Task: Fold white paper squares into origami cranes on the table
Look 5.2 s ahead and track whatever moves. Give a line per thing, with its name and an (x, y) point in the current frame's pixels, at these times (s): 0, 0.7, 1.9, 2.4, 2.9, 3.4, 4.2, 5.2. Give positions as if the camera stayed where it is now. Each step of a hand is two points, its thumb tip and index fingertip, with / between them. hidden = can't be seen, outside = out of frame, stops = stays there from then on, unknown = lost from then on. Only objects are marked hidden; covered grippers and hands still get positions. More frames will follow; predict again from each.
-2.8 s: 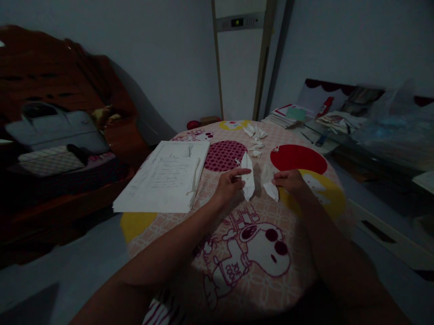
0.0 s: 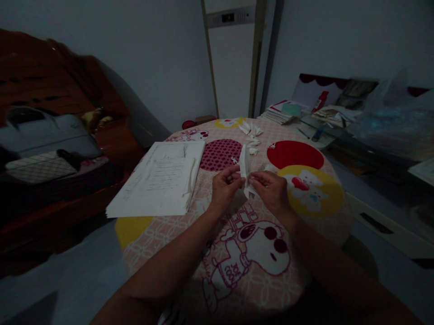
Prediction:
right hand: (250, 180)/(247, 177) (252, 182)/(248, 187) (256, 178)/(249, 183) (256, 177)/(248, 180) (255, 177)/(248, 178) (255, 177)/(247, 179) (253, 178)/(249, 180) (249, 177)/(247, 174)

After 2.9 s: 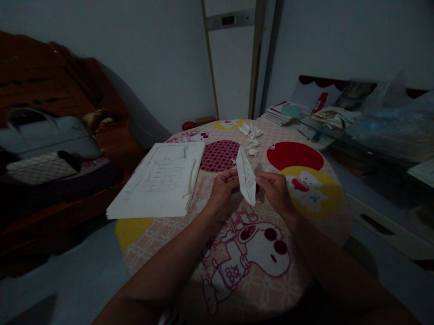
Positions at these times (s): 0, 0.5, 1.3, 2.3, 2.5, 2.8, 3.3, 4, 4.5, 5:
left hand: (247, 178)/(244, 175) (247, 178)/(243, 176) (245, 179)/(236, 173) (243, 178)/(235, 170) (246, 180)/(239, 170) stops
right hand: (255, 178)/(248, 179) (255, 178)/(247, 180) (253, 179)/(249, 181) (249, 178)/(247, 175) (246, 183)/(243, 175) (251, 180)/(248, 178) stops

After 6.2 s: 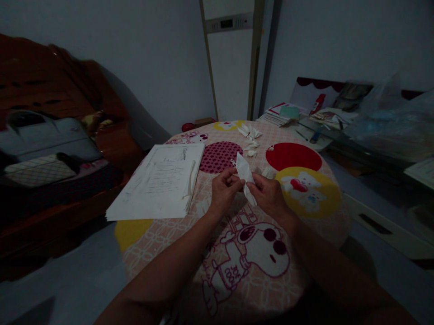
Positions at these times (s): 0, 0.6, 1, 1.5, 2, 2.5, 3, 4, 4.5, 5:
white folded origami paper: (246, 178) (246, 179) (244, 179) (246, 180) (248, 183) (246, 185) (249, 184) (250, 185) (248, 186) (251, 190)
left hand: (246, 181)/(241, 172) (245, 179)/(240, 172) (244, 178)/(239, 171) (245, 180)/(241, 173) (241, 174)/(238, 169) (244, 179)/(241, 177) (248, 183)/(245, 183) (242, 186)/(252, 184) (249, 183)/(243, 187) (244, 188)/(252, 184)
right hand: (248, 184)/(245, 185) (252, 180)/(248, 184) (251, 177)/(248, 178) (248, 182)/(247, 184) (249, 184)/(250, 187) (246, 187)/(249, 190) (250, 182)/(252, 188) (254, 182)/(254, 187) (250, 185)/(252, 192) (254, 183)/(254, 187)

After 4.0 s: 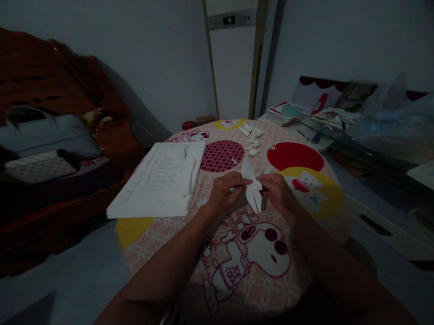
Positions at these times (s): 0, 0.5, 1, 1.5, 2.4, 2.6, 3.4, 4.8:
left hand: (244, 186)/(254, 184) (251, 183)/(244, 187) (246, 188)/(254, 184) (248, 187)/(251, 184) (251, 183)/(245, 187) (251, 183)/(245, 188) (246, 189)/(253, 185) (249, 182)/(244, 184)

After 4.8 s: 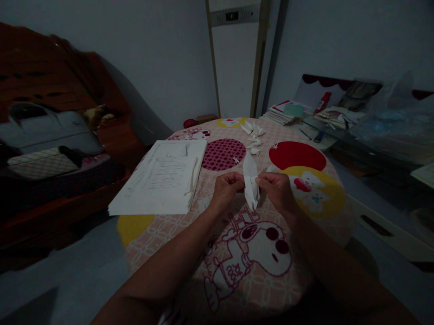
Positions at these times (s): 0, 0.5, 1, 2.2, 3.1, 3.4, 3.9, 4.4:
left hand: (250, 180)/(246, 183) (252, 179)/(243, 187) (252, 180)/(245, 187) (253, 181)/(242, 174) (253, 181)/(252, 174) (254, 180)/(248, 176) (252, 181)/(247, 174) (253, 181)/(253, 176)
right hand: (256, 179)/(255, 188) (256, 182)/(256, 190) (254, 183)/(257, 193) (256, 181)/(256, 186) (256, 181)/(257, 180) (255, 180)/(257, 180) (254, 182)/(250, 176) (256, 180)/(253, 180)

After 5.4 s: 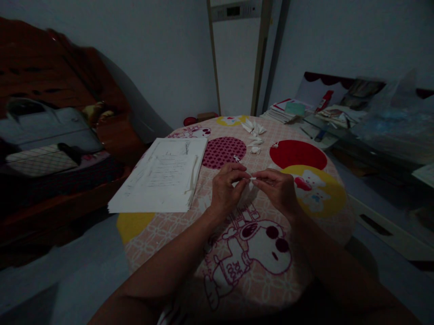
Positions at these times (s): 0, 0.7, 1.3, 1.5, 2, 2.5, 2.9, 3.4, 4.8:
white folded origami paper: (252, 182) (252, 186) (249, 188) (248, 190) (250, 190) (250, 197) (250, 199) (257, 191) (267, 193)
left hand: (248, 179)/(251, 178) (254, 180)/(252, 175) (252, 179)/(249, 182) (250, 180)/(246, 182) (254, 180)/(247, 189) (254, 182)/(246, 190) (253, 180)/(244, 191) (253, 177)/(251, 181) (257, 184)/(250, 182)
right hand: (253, 181)/(251, 179) (258, 178)/(255, 181) (255, 179)/(254, 182) (253, 181)/(253, 184) (256, 178)/(257, 184) (254, 183)/(257, 187) (254, 185)/(256, 189) (259, 181)/(260, 186) (258, 182)/(260, 189)

